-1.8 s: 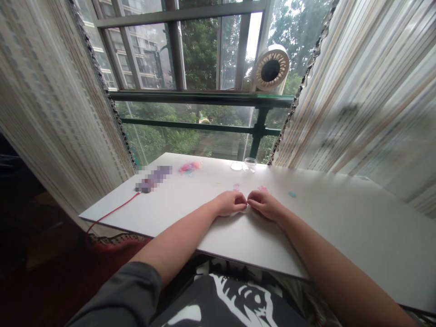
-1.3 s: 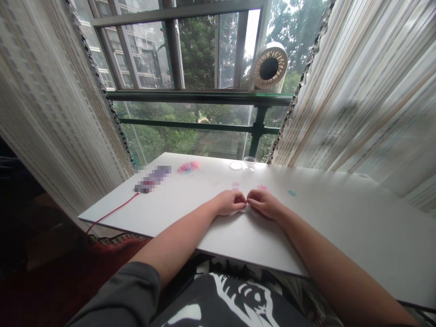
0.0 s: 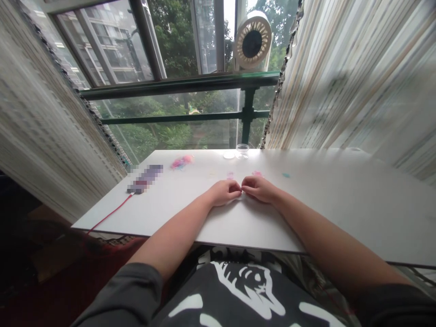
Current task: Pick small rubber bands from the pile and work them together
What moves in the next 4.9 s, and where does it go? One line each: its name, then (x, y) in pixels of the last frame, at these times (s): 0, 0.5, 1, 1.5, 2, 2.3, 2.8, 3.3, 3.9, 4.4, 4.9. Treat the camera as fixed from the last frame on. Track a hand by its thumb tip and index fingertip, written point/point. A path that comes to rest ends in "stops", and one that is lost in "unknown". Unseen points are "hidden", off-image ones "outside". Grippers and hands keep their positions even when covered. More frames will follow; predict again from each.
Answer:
small teal rubber band: (242, 190) (242, 190) (242, 190) (241, 190) (241, 190) (242, 190) (242, 190) (246, 182) (244, 196) (258, 178) (286, 171)
small yellow rubber band: (241, 191) (241, 191) (241, 191) (241, 191) (241, 191) (241, 191) (241, 190) hidden hidden (209, 171) (207, 170)
left hand: (241, 194)/(241, 193) (241, 194)/(240, 193) (241, 194)/(240, 193) (241, 194)/(240, 193) (241, 194)/(241, 193) (241, 194)/(241, 193) (241, 193)/(241, 192) (196, 171)/(194, 165) (199, 173)/(196, 169) (207, 172)/(208, 170) (206, 170)/(205, 169)
right hand: (243, 189)/(243, 191) (243, 190)/(244, 191) (243, 190)/(243, 191) (243, 190)/(243, 191) (243, 190)/(243, 191) (243, 189)/(243, 191) (243, 189)/(244, 190) (248, 184)/(247, 187) (247, 197)/(246, 197) (260, 179)/(259, 182) (288, 171)/(286, 173)

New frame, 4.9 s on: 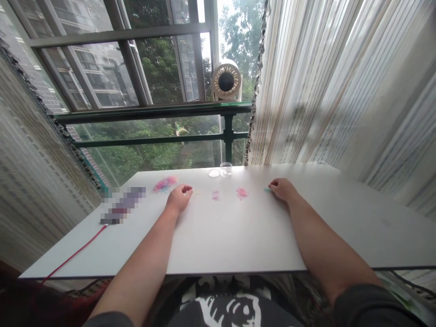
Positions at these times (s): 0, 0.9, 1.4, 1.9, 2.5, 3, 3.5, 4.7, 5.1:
small teal rubber band: hidden hidden hidden hidden (165, 195) (215, 192) (230, 207) (232, 209) (232, 210)
left hand: (191, 192)/(191, 190) (151, 191)/(153, 189) (164, 197)/(165, 194) (167, 198)/(167, 194) (163, 196)/(164, 198) (213, 193)/(215, 194) (224, 208)/(230, 206) (230, 211)/(234, 211) (230, 211)/(233, 211)
right hand: (269, 187)/(269, 188) (233, 205)/(241, 209) (233, 205)/(238, 210) (233, 205)/(238, 210) (233, 206)/(238, 210) (231, 208)/(233, 209) (230, 211)/(234, 211) (232, 213)/(234, 213) (233, 214)/(235, 214)

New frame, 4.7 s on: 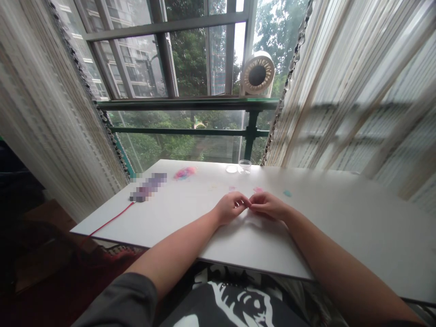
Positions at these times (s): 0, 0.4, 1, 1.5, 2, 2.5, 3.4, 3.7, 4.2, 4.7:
left hand: (247, 206)/(250, 207) (246, 207)/(250, 207) (246, 211)/(251, 211) (245, 212)/(250, 212) stops

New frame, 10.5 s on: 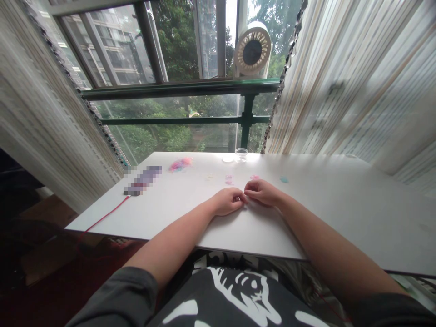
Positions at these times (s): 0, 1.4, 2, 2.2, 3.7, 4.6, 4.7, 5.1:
small teal rubber band: (244, 195) (243, 193) (245, 192) (251, 188) (287, 176) hidden hidden hidden
left hand: (243, 204)/(246, 204) (242, 196)/(243, 195) (241, 195)/(242, 195) (235, 191)/(235, 190) (198, 175)/(200, 174) (184, 177)/(184, 170) stops
right hand: (246, 194)/(246, 196) (245, 195)/(245, 197) (246, 194)/(246, 196) (252, 190)/(253, 191) (289, 175)/(287, 177) (253, 184)/(257, 189) stops

